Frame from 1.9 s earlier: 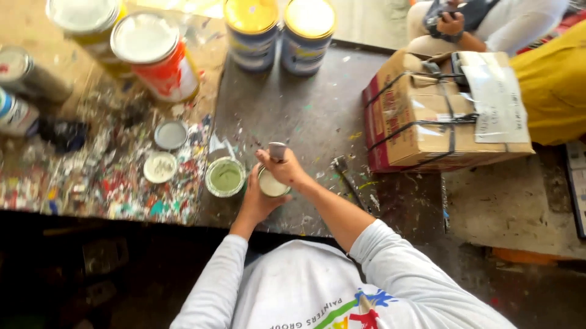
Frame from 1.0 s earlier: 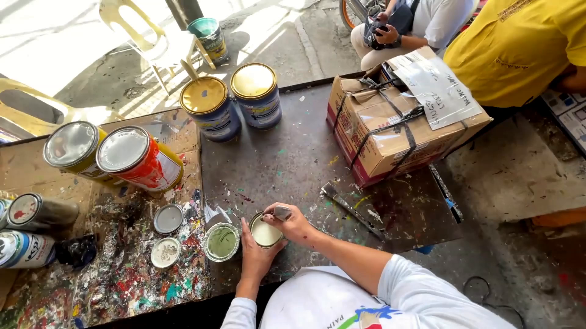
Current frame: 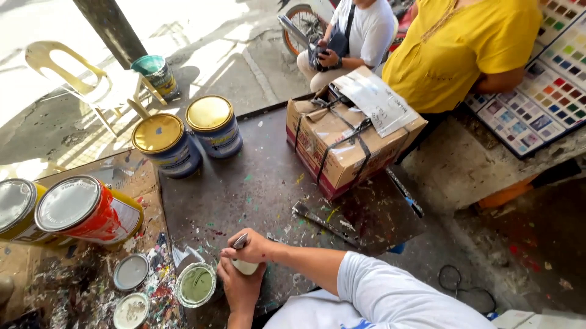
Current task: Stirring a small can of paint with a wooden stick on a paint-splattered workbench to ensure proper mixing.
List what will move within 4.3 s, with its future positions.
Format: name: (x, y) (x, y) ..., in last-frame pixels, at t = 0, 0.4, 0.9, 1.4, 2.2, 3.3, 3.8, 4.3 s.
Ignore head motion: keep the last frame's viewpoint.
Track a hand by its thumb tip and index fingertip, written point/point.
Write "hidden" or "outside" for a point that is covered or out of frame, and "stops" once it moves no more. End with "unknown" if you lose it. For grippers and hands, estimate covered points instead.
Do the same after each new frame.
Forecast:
flat paint-stirring spatula with wooden handle: (238, 244) (249, 239) (251, 255) (241, 242) (247, 243) stops
right hand: (220, 252)/(240, 255) (229, 241)/(241, 251) (232, 260)/(241, 264) (228, 244)/(244, 251) (341, 118)/(342, 120) (360, 102)/(367, 103) (359, 112)/(364, 114) (360, 115)/(366, 115)

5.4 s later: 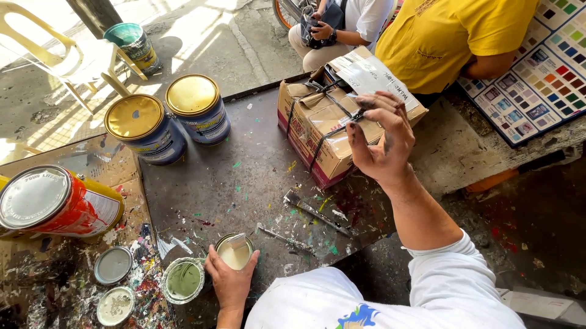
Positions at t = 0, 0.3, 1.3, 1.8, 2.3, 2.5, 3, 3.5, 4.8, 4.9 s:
right hand: (353, 124)/(364, 118) (358, 124)/(375, 114) (349, 127)/(369, 108) (339, 134)/(354, 114) (267, 221)/(265, 193) (243, 245)/(237, 204) (225, 244)/(228, 248) (215, 238)/(230, 244) (287, 182)/(301, 181) (293, 191)/(300, 172)

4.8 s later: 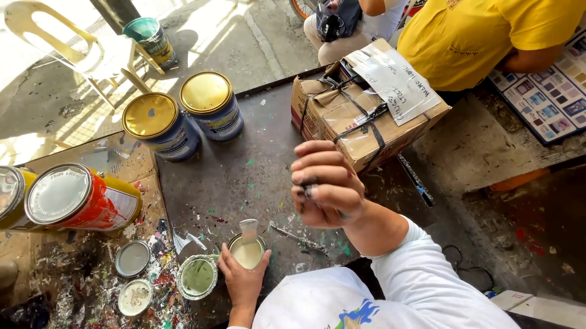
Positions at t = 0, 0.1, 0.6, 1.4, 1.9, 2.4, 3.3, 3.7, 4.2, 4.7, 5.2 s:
flat paint-stirring spatula with wooden handle: (249, 231) (249, 231) (249, 231) (244, 225) (248, 230) (247, 231) (244, 229) (249, 233) (242, 221) (242, 221) (245, 230)
left hand: (268, 254)/(222, 244) (268, 254)/(222, 244) (269, 254)/(224, 243) (269, 254)/(225, 243) (269, 253)/(226, 243) (269, 253)/(227, 243) (269, 255)/(232, 237) (268, 254)/(226, 240) stops
right hand: (299, 193)/(313, 194) (305, 203)/(313, 184) (243, 237)/(238, 235) (224, 236)/(245, 237) (230, 243)/(246, 247) (230, 244)/(235, 249) (225, 245)/(248, 245) (235, 247)/(241, 249) (306, 174)/(320, 184) (237, 202)/(240, 176) (232, 239)/(237, 246)

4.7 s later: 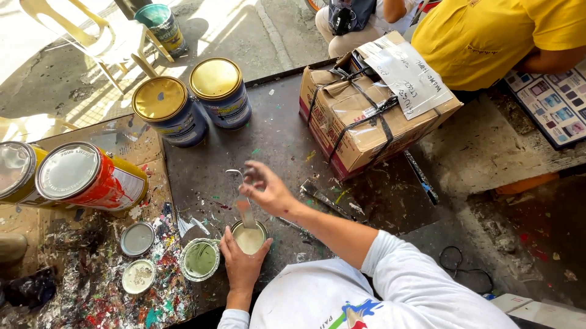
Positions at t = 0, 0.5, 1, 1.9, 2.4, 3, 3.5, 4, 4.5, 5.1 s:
flat paint-stirring spatula with wooden handle: (244, 208) (247, 217) (246, 212) (253, 211) (256, 207) (248, 216) (254, 203) (251, 221) (246, 205) (243, 230)
right hand: (241, 188)/(244, 163) (234, 224)/(239, 232) (227, 226)/(239, 234) (223, 224)/(236, 233) (231, 220)/(246, 233) (220, 230)/(234, 237) (232, 210)/(242, 226) (223, 233)/(235, 239) (225, 215)/(234, 227) (223, 235)/(236, 239)

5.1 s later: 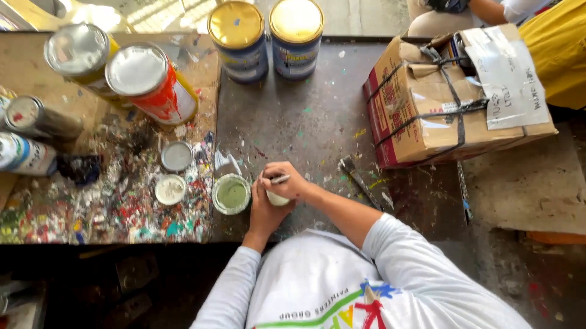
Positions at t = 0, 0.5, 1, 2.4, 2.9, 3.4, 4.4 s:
flat paint-stirring spatula with wooden handle: (277, 180) (275, 168) (306, 158) (299, 177) (283, 163) (305, 157) (282, 161)
right hand: (260, 178)/(270, 186) (263, 168)/(269, 173) (285, 153)/(286, 169) (266, 180)/(280, 193) (268, 163)/(269, 176) (282, 153)/(286, 171) (263, 167)/(270, 183)

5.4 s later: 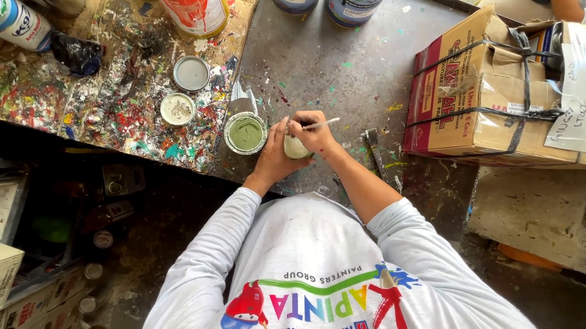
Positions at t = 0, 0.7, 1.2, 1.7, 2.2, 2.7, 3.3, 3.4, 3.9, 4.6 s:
flat paint-stirring spatula with wooden handle: (313, 126) (349, 120) (321, 129) (317, 111) (337, 139) (313, 131) (319, 130) (322, 133) (343, 142) (336, 133)
left hand: (312, 162)/(286, 119) (314, 163)/(286, 117) (311, 164)/(284, 117) (311, 161)/(286, 120) (314, 169)/(284, 116) (311, 170)/(294, 129) (318, 163)/(284, 122) stops
right hand: (285, 120)/(291, 134) (324, 106)/(323, 126) (286, 121)/(294, 137) (285, 113)/(297, 133) (303, 135)/(309, 148) (291, 129)/(294, 136) (296, 125)/(299, 140) (299, 128)/(302, 143) (304, 131)/(311, 151) (303, 124)/(309, 142)

